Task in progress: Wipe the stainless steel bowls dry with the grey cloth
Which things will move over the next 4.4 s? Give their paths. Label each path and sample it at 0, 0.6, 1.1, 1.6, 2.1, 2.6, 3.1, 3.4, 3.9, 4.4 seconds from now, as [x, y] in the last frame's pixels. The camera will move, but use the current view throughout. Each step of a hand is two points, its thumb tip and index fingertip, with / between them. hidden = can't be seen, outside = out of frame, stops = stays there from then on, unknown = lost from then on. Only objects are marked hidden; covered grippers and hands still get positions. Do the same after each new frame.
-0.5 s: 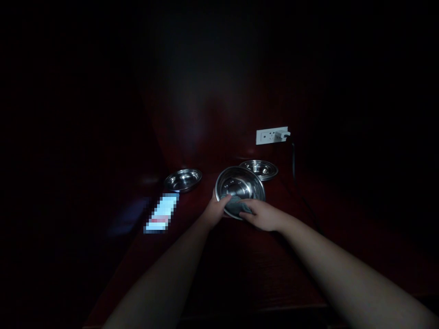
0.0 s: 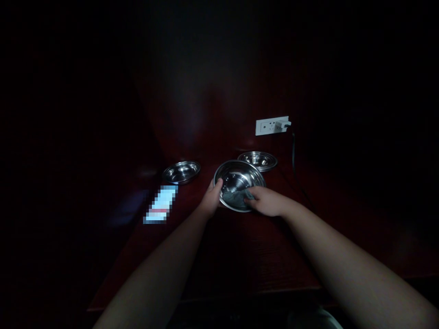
left hand: [222, 178]/[223, 177] [230, 184]/[226, 177] [230, 183]/[226, 178] [230, 183]/[227, 176] [230, 184]/[227, 177] [230, 184]/[227, 177] [230, 184]/[227, 177] [234, 189]/[231, 179] [224, 187]/[225, 183] [226, 185]/[225, 182]
right hand: [245, 201]/[243, 205] [244, 200]/[241, 204] [243, 200]/[241, 205] [242, 200]/[241, 205] [242, 201]/[242, 205] [241, 204]/[241, 205] [242, 206]/[242, 207] [243, 204]/[238, 204] [243, 189]/[240, 189] [241, 201]/[237, 202]

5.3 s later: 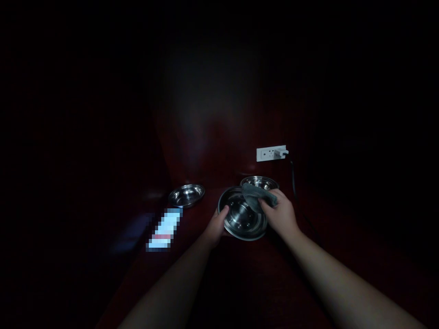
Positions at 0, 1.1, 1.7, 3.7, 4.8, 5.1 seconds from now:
stainless steel bowl: [244, 213] [243, 212] [243, 212] [245, 210] [251, 214] [253, 216]
grey cloth: [259, 196] [239, 222] [241, 224] [241, 224] [236, 219] [241, 208]
right hand: [260, 199]/[259, 199] [250, 236]/[234, 226] [249, 232]/[253, 239] [247, 236]/[235, 229] [244, 232]/[227, 221] [249, 223]/[231, 206]

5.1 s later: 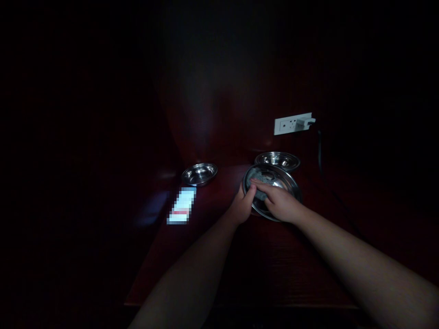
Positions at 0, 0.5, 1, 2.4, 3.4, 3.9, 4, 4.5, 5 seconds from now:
stainless steel bowl: [272, 192] [268, 192] [260, 187] stops
grey cloth: [258, 185] [268, 182] [259, 198] [256, 195] [256, 198] stops
left hand: [254, 184]/[253, 177] [252, 194]/[250, 180] [242, 179]/[240, 175] [242, 180]/[243, 178] [244, 181]/[244, 179] [247, 189]/[246, 184] [245, 190]/[245, 184] [245, 188]/[244, 183] [253, 190]/[244, 179]
right hand: [267, 199]/[247, 182] [278, 194]/[266, 186] [272, 207]/[264, 210] [267, 207]/[250, 199] [264, 205]/[264, 211] [262, 203]/[259, 207] [262, 203]/[259, 207] [267, 203]/[266, 208] [265, 201]/[264, 206]

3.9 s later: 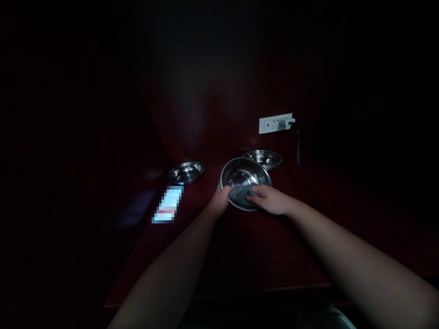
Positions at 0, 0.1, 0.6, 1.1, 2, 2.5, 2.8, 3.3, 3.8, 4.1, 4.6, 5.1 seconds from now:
right hand: [246, 199]/[244, 203] [246, 199]/[244, 203] [251, 198]/[250, 203] [249, 197]/[248, 201] [251, 196]/[251, 201] stops

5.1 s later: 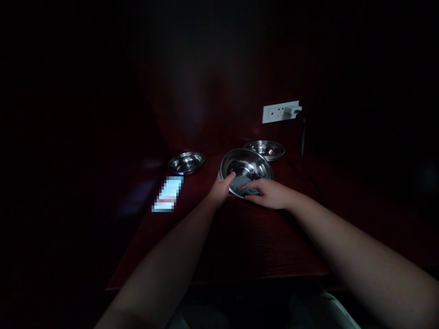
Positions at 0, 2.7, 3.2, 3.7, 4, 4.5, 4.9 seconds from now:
grey cloth: hidden [238, 185] [237, 185] [237, 185] [236, 185] [237, 184] [246, 181]
left hand: [235, 172]/[231, 168] [183, 192]/[160, 180] [181, 191]/[160, 178] [181, 190]/[162, 179] [181, 189]/[164, 179] [213, 181]/[204, 174] [240, 171]/[221, 164]

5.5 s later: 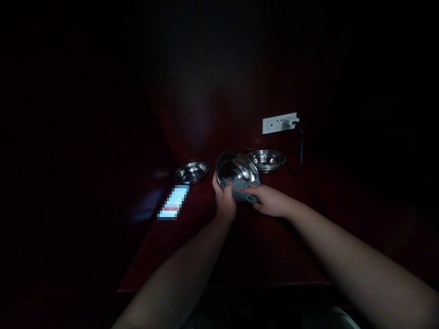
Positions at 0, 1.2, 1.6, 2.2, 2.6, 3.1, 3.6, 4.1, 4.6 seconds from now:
stainless steel bowl: [237, 175] [246, 172] [243, 173] [244, 173] [245, 174] [245, 175] [247, 176] [247, 177] [244, 176]
grey cloth: [246, 190] [252, 179] [248, 191] [250, 194] [250, 194] [251, 193] [254, 184] [254, 185] [251, 192]
left hand: [229, 182]/[217, 172] [239, 187]/[225, 168] [235, 183]/[223, 168] [234, 181]/[224, 168] [235, 181]/[226, 169] [236, 182]/[227, 169] [236, 181]/[228, 169] [237, 181]/[229, 169] [234, 181]/[226, 170]
right hand: [255, 204]/[237, 196] [257, 190]/[245, 183] [247, 195]/[247, 202] [245, 201]/[246, 205] [246, 200]/[247, 204] [248, 198]/[249, 201] [256, 191]/[246, 185] [256, 191]/[246, 184] [252, 196]/[245, 196]

